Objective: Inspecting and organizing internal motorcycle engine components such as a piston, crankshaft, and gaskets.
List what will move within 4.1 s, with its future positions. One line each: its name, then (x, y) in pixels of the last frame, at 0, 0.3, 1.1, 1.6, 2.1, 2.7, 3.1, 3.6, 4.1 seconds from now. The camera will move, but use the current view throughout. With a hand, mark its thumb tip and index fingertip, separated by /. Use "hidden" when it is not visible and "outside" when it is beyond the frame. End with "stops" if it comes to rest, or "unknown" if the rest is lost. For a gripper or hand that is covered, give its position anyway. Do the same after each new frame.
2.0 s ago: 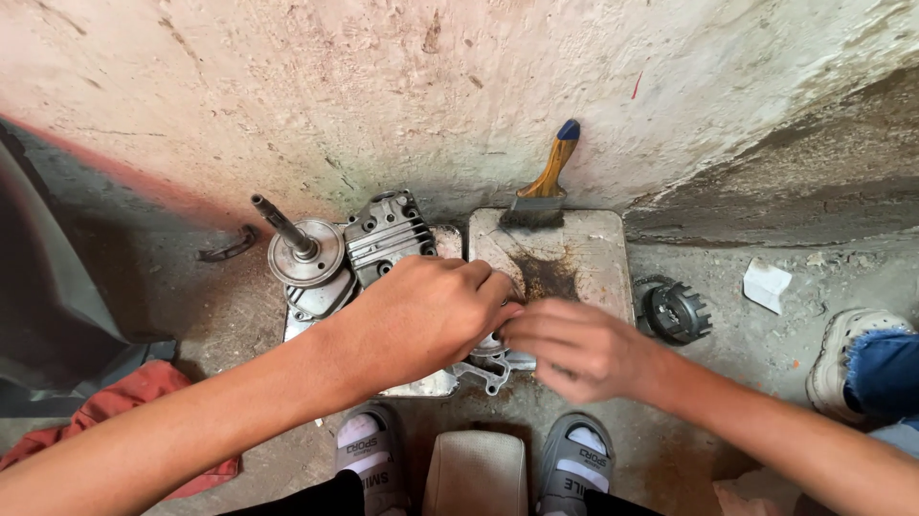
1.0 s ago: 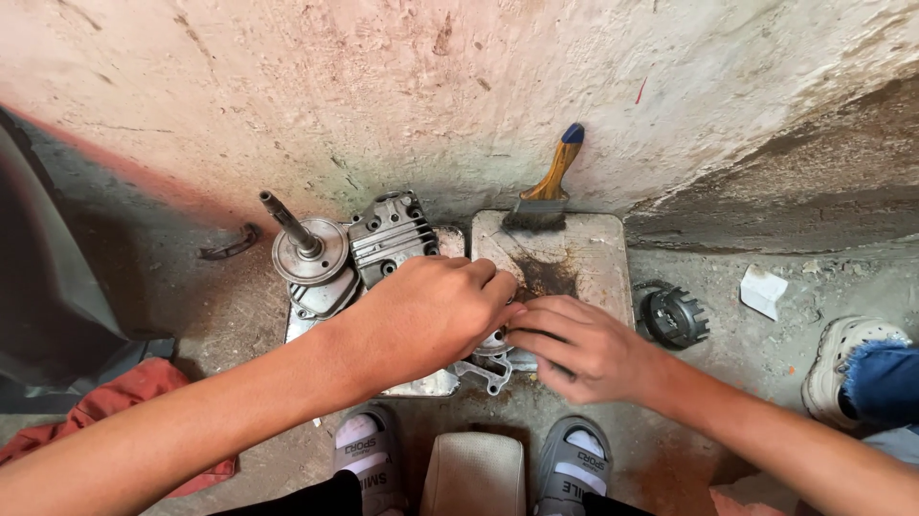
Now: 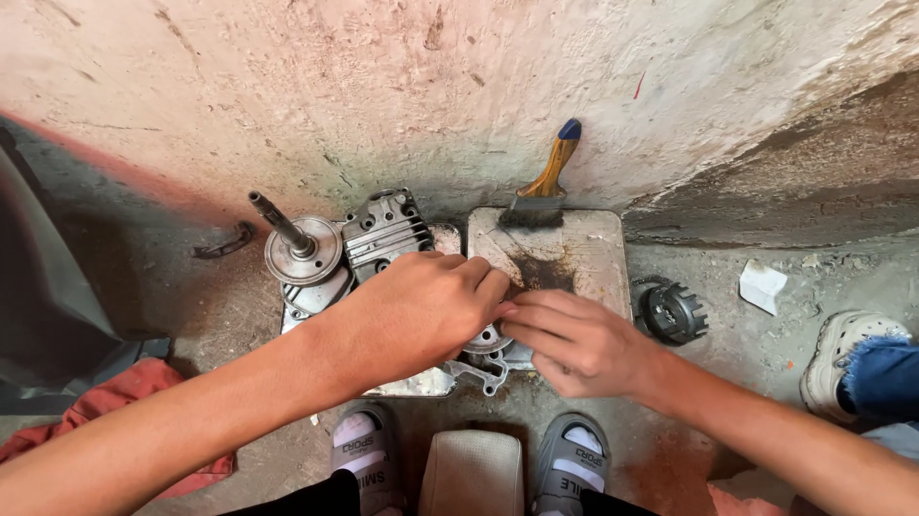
folded brown-grey sandpaper: hidden (516, 287) (501, 323) (491, 346) hidden hidden hidden hidden (490, 342)
left hand: (477, 319)/(478, 297) (498, 313)/(477, 300) (498, 320)/(477, 302) (504, 319)/(476, 305) (502, 316)/(477, 301) (503, 320)/(474, 305) (502, 320)/(475, 305) (492, 316)/(476, 303) (502, 319)/(475, 306)
right hand: (540, 343)/(509, 322) (546, 331)/(515, 312) (542, 348)/(510, 327) (535, 370)/(498, 354) (544, 336)/(513, 321) (537, 360)/(505, 348) (539, 352)/(511, 341) (542, 341)/(511, 325) (529, 367)/(498, 351)

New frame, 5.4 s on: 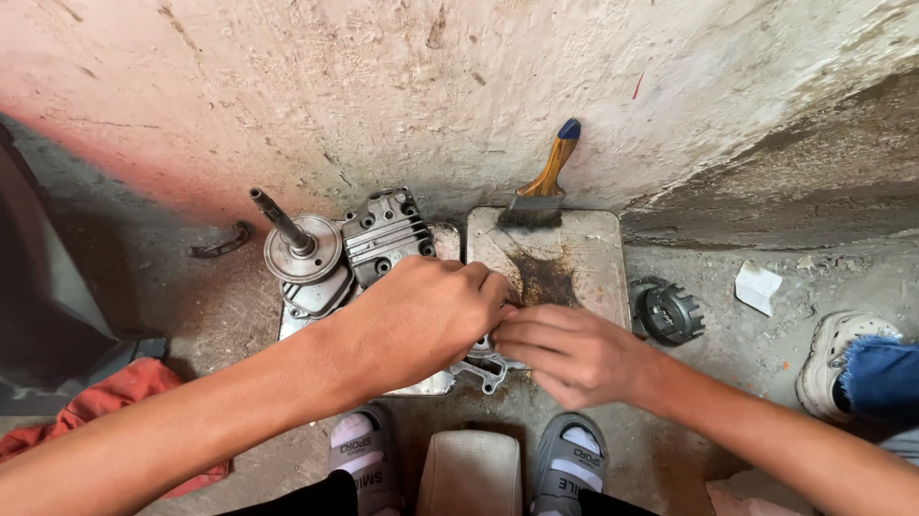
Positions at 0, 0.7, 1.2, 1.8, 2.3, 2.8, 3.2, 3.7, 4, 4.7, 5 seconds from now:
folded brown-grey sandpaper: hidden hidden hidden hidden hidden hidden hidden (490, 349) (520, 325) (588, 271) (586, 273)
left hand: (467, 321)/(473, 300) (499, 317)/(476, 306) (476, 322)/(476, 307) (494, 319)/(475, 302) (486, 321)/(476, 303) (492, 320)/(482, 305) (489, 321)/(479, 306) (485, 323)/(477, 305) (486, 322)/(479, 304) (507, 323)/(491, 303) (506, 321)/(488, 302)
right hand: (537, 357)/(503, 345) (532, 372)/(499, 352) (541, 337)/(508, 330) (537, 354)/(503, 343) (536, 352)/(505, 339) (545, 336)/(511, 315) (544, 336)/(506, 326) (532, 376)/(496, 365) (547, 342)/(508, 335) (608, 275)/(565, 238) (627, 267)/(559, 240)

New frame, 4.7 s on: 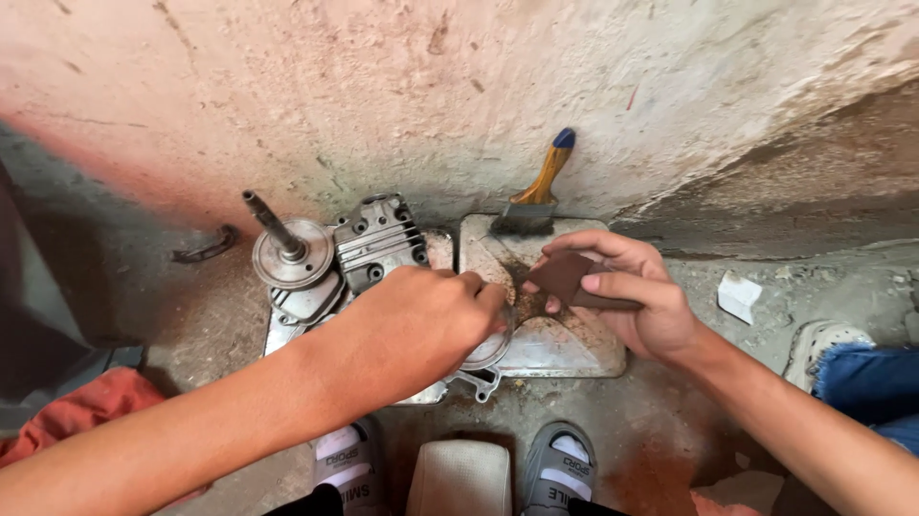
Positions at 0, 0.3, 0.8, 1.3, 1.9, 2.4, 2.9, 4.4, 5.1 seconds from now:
folded brown-grey sandpaper: (574, 281) (573, 282) (554, 288) (531, 330) (523, 323) (527, 309) (526, 315) (514, 296) (517, 300)
left hand: (496, 331)/(481, 312) (496, 329)/(478, 311) (496, 331)/(475, 312) (470, 331)/(472, 311) (481, 331)/(476, 311) (476, 331)/(476, 308) (475, 330)/(477, 307) (482, 329)/(472, 311) (474, 328)/(469, 310)
right hand: (594, 285)/(552, 249) (612, 277)/(546, 250) (560, 307)/(548, 279) (520, 362)/(500, 331) (510, 352)/(495, 335) (521, 340)/(498, 321) (527, 346)/(494, 331) (540, 341)/(494, 324) (538, 350)/(493, 329)

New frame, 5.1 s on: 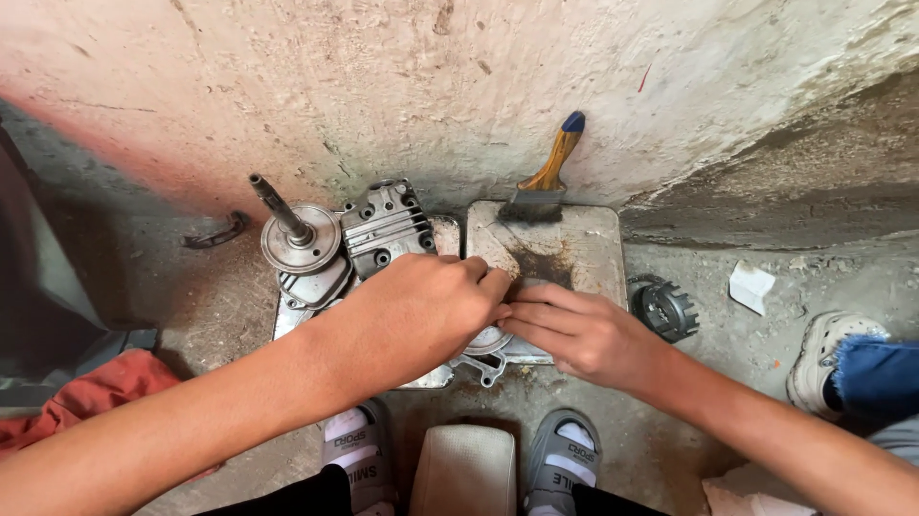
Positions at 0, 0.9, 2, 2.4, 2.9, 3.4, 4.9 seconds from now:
folded brown-grey sandpaper: (528, 288) hidden (534, 261) (534, 302) hidden hidden hidden
right hand: (549, 340)/(504, 318) (552, 334)/(511, 316) (556, 296)/(531, 274) (537, 322)/(518, 311) (530, 349)/(520, 333) (508, 390)/(494, 356) (542, 335)/(514, 314)

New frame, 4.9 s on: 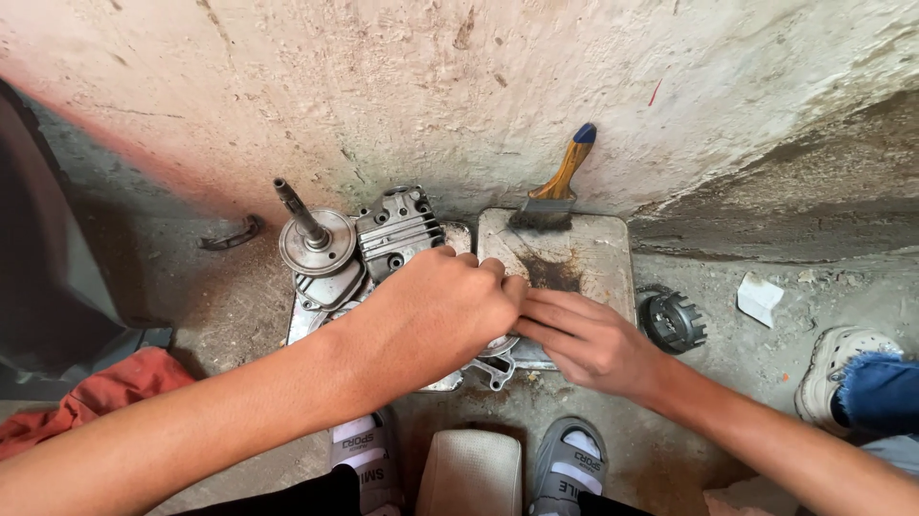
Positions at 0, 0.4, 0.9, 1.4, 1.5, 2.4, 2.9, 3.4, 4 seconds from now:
folded brown-grey sandpaper: hidden hidden hidden hidden hidden (509, 342) hidden hidden (533, 291)
right hand: (545, 340)/(518, 318) (535, 360)/(506, 341) (527, 365)/(505, 350) (532, 352)/(512, 335) (527, 367)/(507, 344) (539, 358)/(511, 336) (532, 366)/(509, 344) (535, 374)/(508, 353) (547, 335)/(524, 313)

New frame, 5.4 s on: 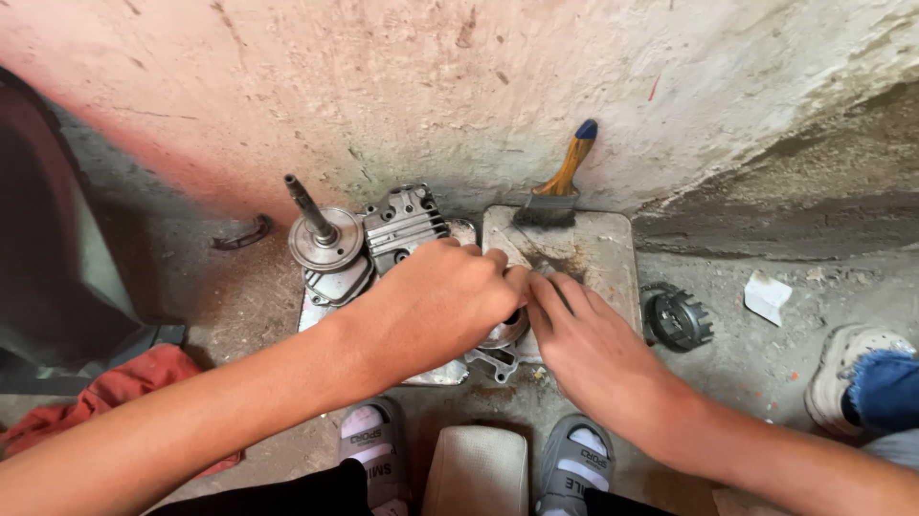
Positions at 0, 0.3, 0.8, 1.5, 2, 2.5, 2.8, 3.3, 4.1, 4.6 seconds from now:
folded brown-grey sandpaper: (546, 277) (542, 275) (532, 270) (538, 281) (541, 277) (535, 275) (541, 287) (541, 266) (532, 261) (533, 266)
left hand: (492, 302)/(495, 287) (487, 301)/(492, 284) (487, 303)/(493, 282) (481, 308)/(476, 302) (491, 312)/(489, 296) (490, 308)/(488, 294) (493, 313)/(499, 294) (507, 317)/(510, 295) (501, 312)/(494, 293) (496, 313)/(493, 297)
right hand: (568, 350)/(536, 285) (564, 362)/(526, 283) (564, 349)/(529, 286) (557, 372)/(527, 295) (547, 380)/(530, 292) (548, 377)/(526, 292) (541, 400)/(528, 308) (551, 374)/(529, 291) (559, 348)/(525, 286) (575, 351)/(518, 285)

